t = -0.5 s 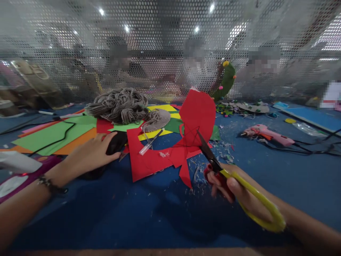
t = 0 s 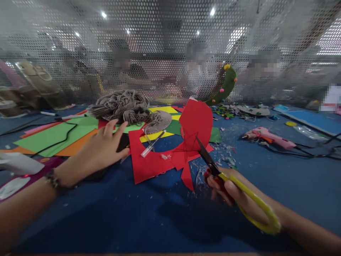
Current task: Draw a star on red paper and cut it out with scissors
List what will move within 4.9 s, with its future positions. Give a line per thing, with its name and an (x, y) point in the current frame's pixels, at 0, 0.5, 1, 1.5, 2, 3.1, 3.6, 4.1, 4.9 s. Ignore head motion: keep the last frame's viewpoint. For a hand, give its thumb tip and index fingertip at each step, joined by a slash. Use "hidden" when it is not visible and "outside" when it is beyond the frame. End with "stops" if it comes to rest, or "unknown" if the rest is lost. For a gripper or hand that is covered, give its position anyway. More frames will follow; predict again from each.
yellow-handled scissors: (223, 178) (223, 180) (223, 183) (223, 184) (222, 182) (222, 183) (223, 183) (226, 184) (231, 183)
red paper piece with drawn star: (196, 127) (199, 129) (189, 134) (187, 135) (187, 136) (185, 136) stops
left hand: (133, 148)/(134, 127) (192, 157)/(186, 147) (189, 155)/(184, 156) (185, 150)/(179, 170) (187, 154)/(183, 171) (187, 155)/(188, 171) (187, 154)/(192, 175) (187, 151)/(195, 175) (193, 153)/(195, 176)

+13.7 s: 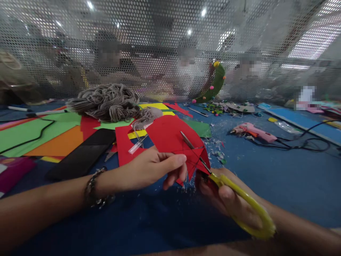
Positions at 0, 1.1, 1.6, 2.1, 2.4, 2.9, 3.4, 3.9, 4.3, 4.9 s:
yellow-handled scissors: (217, 181) (216, 172) (199, 178) (210, 194) (209, 193) (206, 185) (207, 187) (211, 194) (215, 193) (215, 193)
red paper piece with drawn star: (177, 141) (180, 135) (166, 143) (167, 150) (169, 152) (174, 139) (182, 144) (185, 148) (192, 156) (193, 157)
left hand: (186, 164)/(178, 184) (209, 219)/(207, 248) (170, 151)/(167, 177) (171, 163)/(164, 192) (173, 164)/(165, 193) (165, 153)/(160, 157) (167, 157)/(159, 150) (165, 154)/(161, 167) (167, 160)/(161, 183) (167, 161)/(161, 181)
right hand: (224, 192)/(214, 202) (216, 177)/(208, 193) (195, 180)/(193, 198) (225, 217)/(209, 218) (215, 210)/(206, 212) (204, 197)/(206, 206) (205, 198)/(207, 207) (228, 221)/(217, 216) (236, 227)/(222, 207) (240, 230)/(222, 205)

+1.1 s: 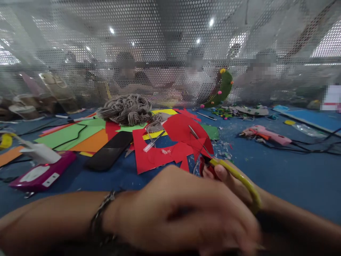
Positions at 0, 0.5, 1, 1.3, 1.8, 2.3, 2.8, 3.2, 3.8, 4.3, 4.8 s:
yellow-handled scissors: (217, 164) (203, 170) (211, 180) (211, 180) (209, 175) (210, 177) (212, 179) (215, 179) (215, 179) (215, 179) (215, 181)
red paper piece with drawn star: (186, 134) (175, 140) (176, 145) (177, 146) (182, 137) (188, 140) (190, 143) (196, 150) (197, 151) stops
left hand: (205, 187)/(203, 207) (179, 146)/(176, 167) (179, 155)/(173, 178) (180, 156)/(174, 178) (174, 147)/(170, 151) (175, 149)/(169, 145) (174, 147)/(171, 159) (175, 153)/(171, 170) (176, 153)/(171, 169) stops
right hand: (215, 166)/(212, 184) (198, 169)/(199, 189) (220, 193)/(211, 202) (213, 190)/(209, 198) (206, 182)/(209, 194) (206, 182)/(211, 196) (222, 194)/(218, 201) (227, 198)/(223, 194) (230, 199)/(223, 193) (226, 196)/(222, 190) (228, 204)/(223, 195)

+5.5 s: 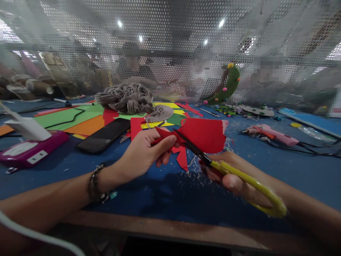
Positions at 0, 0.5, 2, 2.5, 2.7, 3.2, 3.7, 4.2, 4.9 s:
yellow-handled scissors: (216, 166) (214, 166) (216, 168) (215, 170) (215, 171) (217, 172) (220, 176) (219, 178) (216, 176)
red paper piece with drawn star: (199, 136) (199, 136) (202, 138) (205, 130) (198, 126) (197, 125) stops
left hand: (174, 138)/(173, 152) (175, 138)/(170, 154) (177, 141)/(173, 156) (193, 148)/(189, 161) (193, 149)/(195, 171) (191, 151)/(185, 178) (192, 151)/(179, 182) (191, 150)/(179, 181) (191, 149)/(180, 179)
right hand: (230, 184)/(225, 183) (221, 179)/(223, 183) (217, 182)/(215, 187) (227, 190)/(204, 183) unknown

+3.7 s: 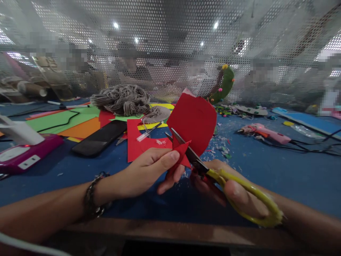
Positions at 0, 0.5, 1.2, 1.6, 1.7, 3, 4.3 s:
yellow-handled scissors: (214, 176) (214, 177) (211, 176) (209, 174) (209, 174) (213, 159) (211, 162)
red paper piece with drawn star: (192, 126) (191, 125) (190, 126) (188, 126) (188, 126) (192, 120) (189, 132)
small red paper star: hidden hidden hidden hidden hidden (173, 139) (160, 128)
left hand: (187, 152)/(175, 183) (186, 151)/(175, 182) (186, 149)/(176, 179) (184, 148)/(176, 180) (184, 148)/(176, 178) (171, 138)/(171, 158) (162, 126)/(160, 127)
right hand: (230, 189)/(219, 194) (230, 188)/(211, 197) (218, 187)/(212, 199) (211, 181)/(211, 199) (210, 179)/(210, 198) (203, 158)/(218, 178) (206, 169)/(215, 181)

